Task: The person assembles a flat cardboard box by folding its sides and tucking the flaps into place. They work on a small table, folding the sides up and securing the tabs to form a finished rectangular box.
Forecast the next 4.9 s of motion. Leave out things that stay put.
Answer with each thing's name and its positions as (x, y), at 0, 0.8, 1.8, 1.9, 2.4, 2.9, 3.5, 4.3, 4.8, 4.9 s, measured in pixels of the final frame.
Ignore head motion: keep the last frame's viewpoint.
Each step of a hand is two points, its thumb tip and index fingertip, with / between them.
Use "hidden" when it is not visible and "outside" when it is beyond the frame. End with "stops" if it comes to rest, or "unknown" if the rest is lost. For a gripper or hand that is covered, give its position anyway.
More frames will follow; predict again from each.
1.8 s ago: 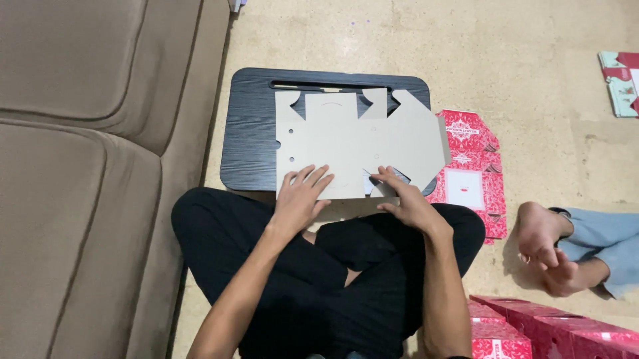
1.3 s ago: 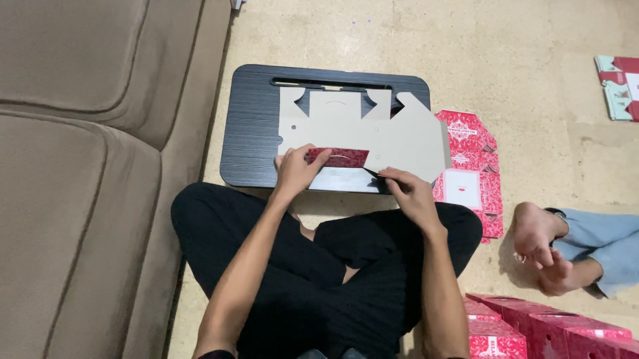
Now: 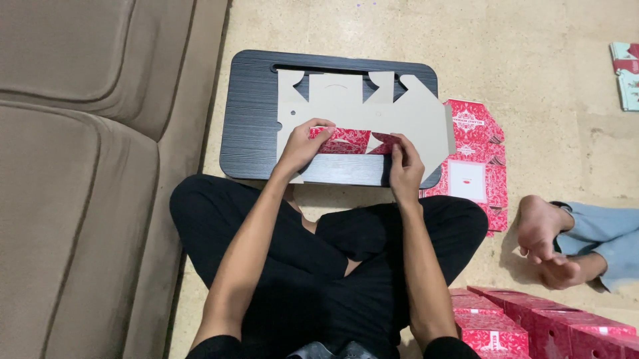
left hand: (334, 133)/(338, 127) (335, 134)/(341, 130) (333, 130)/(337, 127) (332, 130)/(336, 127) (335, 132)/(340, 130) (337, 136)/(337, 128) (336, 139)/(332, 123) (276, 179)/(284, 162) (304, 145)/(302, 144) (311, 141)/(310, 141)
right hand: (396, 145)/(394, 135) (381, 151)/(374, 130) (383, 148)/(379, 126) (382, 148)/(377, 126) (375, 145)/(362, 129) (365, 147)/(351, 138) (362, 145)/(342, 132) (367, 146)/(348, 136) (362, 147)/(345, 134) (362, 147)/(345, 134)

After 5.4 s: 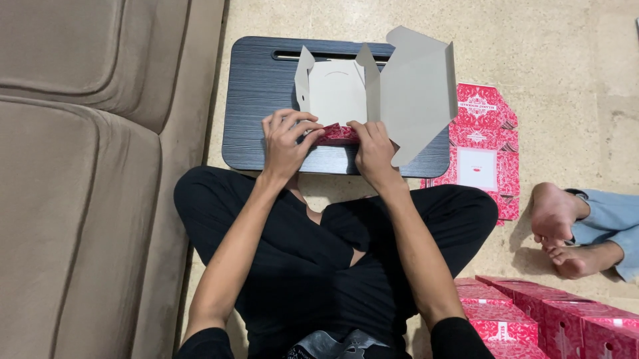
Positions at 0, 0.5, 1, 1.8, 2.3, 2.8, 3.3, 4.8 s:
red patterned cardboard box: (357, 103) (361, 102) (341, 96) (337, 103) (330, 111) (332, 112) (328, 105) (340, 91)
left hand: (323, 128)/(321, 128) (335, 132)/(334, 127) (344, 141)/(348, 129) (344, 110)/(345, 107) (323, 137)/(323, 134) (302, 147)/(316, 141) (308, 159)/(322, 141) (347, 113)/(345, 115)
right hand: (365, 136)/(348, 124) (368, 133)/(351, 123) (373, 129)/(353, 121) (360, 135)/(351, 132) (395, 142)/(372, 134) (336, 179)/(340, 149) (352, 151)/(352, 143) (379, 119)/(365, 97)

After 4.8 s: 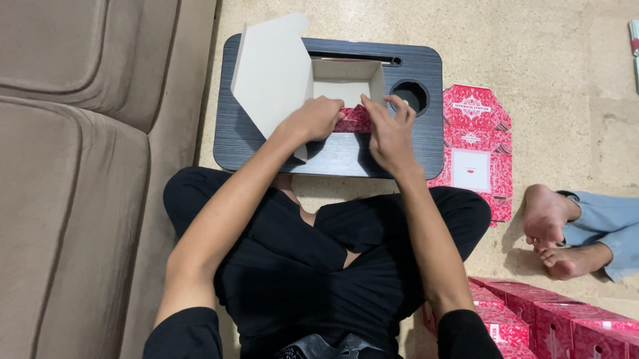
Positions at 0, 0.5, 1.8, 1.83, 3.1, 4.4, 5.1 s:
red patterned cardboard box: (334, 92) (335, 89) (341, 95) (342, 95) (343, 100) (341, 104) (343, 97)
left hand: (342, 115)/(340, 116) (345, 121)/(343, 118) (335, 144)/(336, 115) (338, 143)/(337, 113) (334, 125)/(337, 116) (312, 92)/(287, 72) (290, 71)/(271, 54)
right hand: (375, 121)/(360, 98) (382, 118)/(359, 97) (370, 118)/(358, 110) (370, 118)/(357, 110) (348, 138)/(342, 117) (371, 107)/(382, 84) (417, 80)/(436, 66)

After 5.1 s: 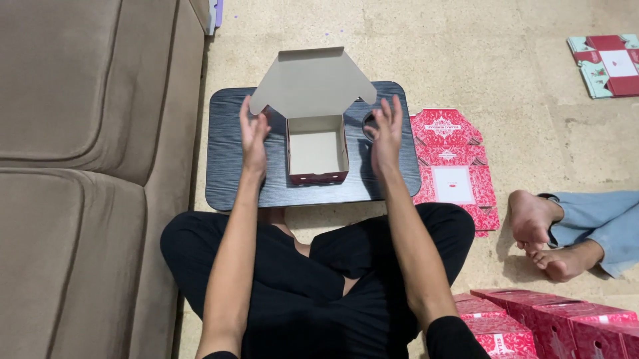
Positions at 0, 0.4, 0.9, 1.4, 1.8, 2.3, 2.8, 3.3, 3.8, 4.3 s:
red patterned cardboard box: (315, 132) (315, 130) (322, 148) (324, 147) (323, 146) (326, 137) (327, 138) (331, 134) (332, 136) (320, 138)
left hand: (263, 115)/(247, 102) (272, 117)/(272, 104) (296, 162)/(287, 130) (298, 160)/(291, 132) (307, 160)/(291, 130) (301, 158)/(298, 121) (304, 156)/(298, 124) (306, 155)/(297, 116) (299, 149)/(302, 123) (289, 136)/(298, 118)
right hand: (377, 109)/(393, 96) (372, 114)/(375, 92) (342, 157)/(352, 126) (351, 153)/(354, 140) (348, 148)/(356, 124) (356, 149)/(348, 128) (360, 151)/(349, 131) (352, 154)/(364, 116) (369, 143)/(349, 132) (357, 156)/(345, 137)

